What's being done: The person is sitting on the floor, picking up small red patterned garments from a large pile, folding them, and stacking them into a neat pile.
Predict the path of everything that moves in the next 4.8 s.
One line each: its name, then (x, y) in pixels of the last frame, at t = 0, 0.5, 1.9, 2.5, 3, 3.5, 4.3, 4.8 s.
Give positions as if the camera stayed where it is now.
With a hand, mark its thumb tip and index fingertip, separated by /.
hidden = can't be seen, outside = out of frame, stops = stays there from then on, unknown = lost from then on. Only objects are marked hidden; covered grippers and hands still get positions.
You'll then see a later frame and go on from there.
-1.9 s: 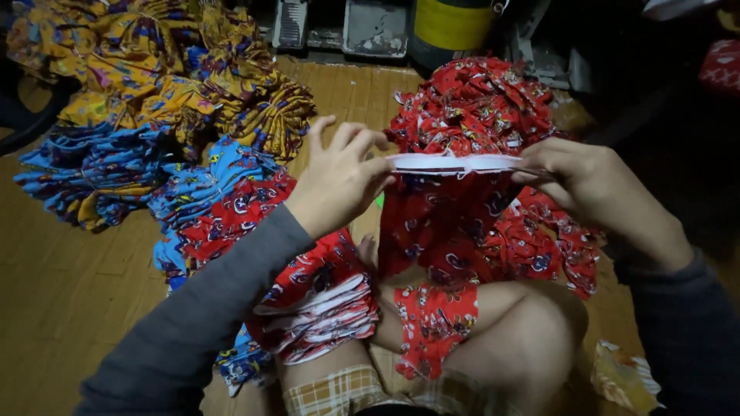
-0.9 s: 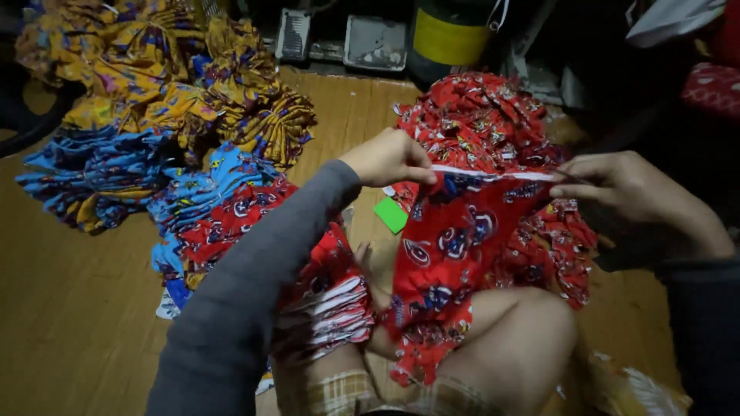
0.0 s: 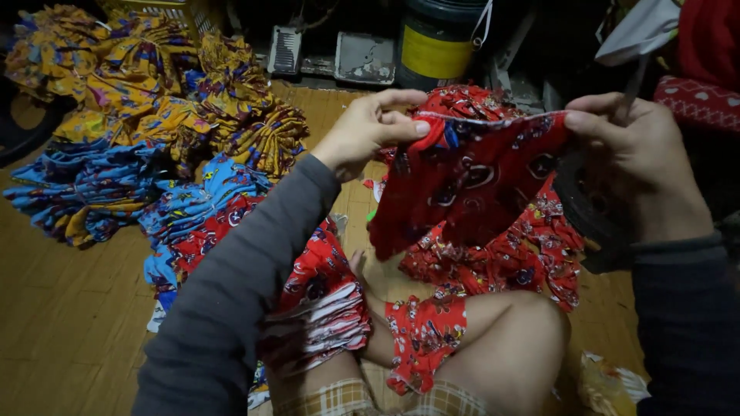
red Captain America print shorts: (468, 179) (467, 205) (467, 176) (471, 188) (500, 201) (490, 214) (453, 207) (408, 171)
small metal scissors: (628, 98) (625, 106) (648, 124) (631, 156) (606, 131) (592, 129) (601, 142) (513, 150)
left hand: (418, 131)/(423, 105) (414, 138)/(415, 130) (382, 120)/(385, 117) (400, 134)/(410, 127) (468, 243)/(485, 213) (521, 323)/(520, 319) (403, 159)/(402, 157) (355, 123)/(354, 115)
right hand: (575, 121)/(575, 109) (557, 139)/(561, 122) (590, 135)/(594, 124) (576, 152)/(581, 137) (553, 130)/(559, 118) (546, 115)/(552, 108) (554, 138)/(558, 125) (484, 124)/(482, 112)

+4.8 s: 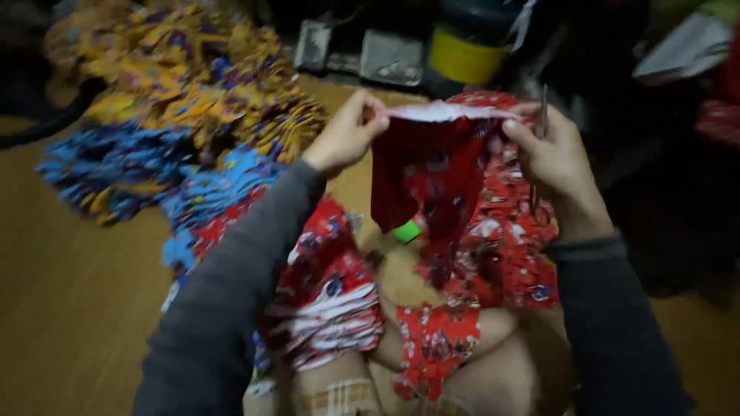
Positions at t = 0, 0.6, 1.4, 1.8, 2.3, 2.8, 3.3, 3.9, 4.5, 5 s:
red Captain America print shorts: (430, 171) (229, 265) (279, 260) stops
red cartoon print shorts: (436, 344) (436, 344) (436, 344) (436, 344) (396, 331) (358, 309) (393, 302) (392, 283) (427, 260) (475, 131)
small metal scissors: (539, 156) hidden hidden hidden hidden (460, 268) (510, 244) (468, 246) (548, 210) hidden
left hand: (381, 121)/(381, 113) (243, 323)/(244, 319) (275, 248)/(284, 242) (335, 342)/(347, 300) (343, 364)/(353, 327) (331, 315)/(333, 275) (422, 274)/(423, 264) (398, 270)/(405, 258) (385, 251)/(411, 213) (391, 76)/(398, 53)
right hand: (511, 128)/(509, 116) (356, 297)/(349, 290) (419, 305)/(431, 290) (458, 278)/(456, 273) (399, 386)/(407, 380) (449, 289)/(446, 284) (496, 266)/(482, 256) (442, 283)/(430, 258) (523, 227)/(531, 241) (592, 105)/(595, 109)

